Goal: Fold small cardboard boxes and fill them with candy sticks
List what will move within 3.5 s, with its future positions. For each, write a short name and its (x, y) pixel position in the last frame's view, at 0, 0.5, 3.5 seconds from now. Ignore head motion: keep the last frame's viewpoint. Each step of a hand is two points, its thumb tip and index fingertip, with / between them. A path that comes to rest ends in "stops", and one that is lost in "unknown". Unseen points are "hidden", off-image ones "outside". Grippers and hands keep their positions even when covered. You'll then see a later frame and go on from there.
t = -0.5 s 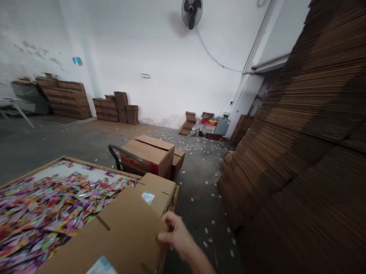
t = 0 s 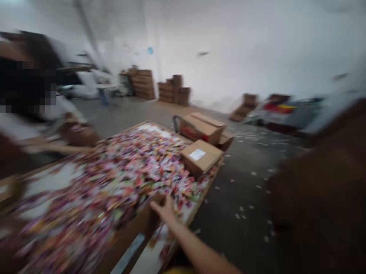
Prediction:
small brown cardboard box with white label: (130, 242) outside (104, 273)
right hand: (152, 207)/(159, 198) (133, 244)/(134, 230) outside

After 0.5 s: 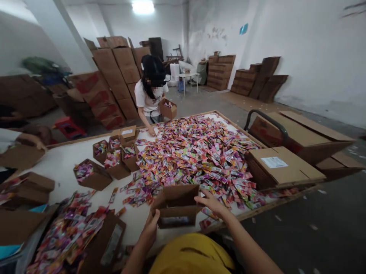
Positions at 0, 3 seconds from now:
small brown cardboard box with white label: (176, 207) (170, 200)
right hand: (194, 197)/(193, 189) (169, 203)/(163, 203)

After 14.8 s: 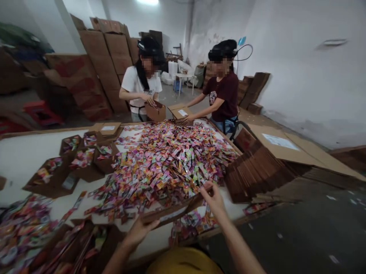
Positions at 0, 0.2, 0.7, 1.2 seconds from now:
small brown cardboard box with white label: (173, 211) (158, 227) (146, 222) (154, 215)
left hand: (162, 219)/(160, 212) (148, 231)/(147, 227) (131, 231)/(132, 226) (135, 234)/(135, 212)
right hand: (203, 185)/(207, 181) (183, 193)/(188, 187) (164, 195)/(169, 179) (174, 197)/(177, 187)

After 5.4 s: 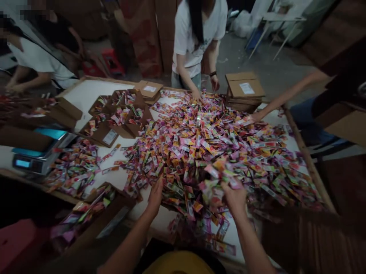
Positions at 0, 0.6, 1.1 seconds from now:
small brown cardboard box with white label: (180, 198) (184, 200) (126, 235)
handful of colorful candy sticks: (220, 181) (186, 196) (120, 232)
left hand: (165, 180)/(166, 175) (162, 183)/(168, 183) (79, 254)/(94, 250)
right hand: (221, 182)/(223, 179) (189, 204)/(184, 199) (125, 225)/(125, 227)

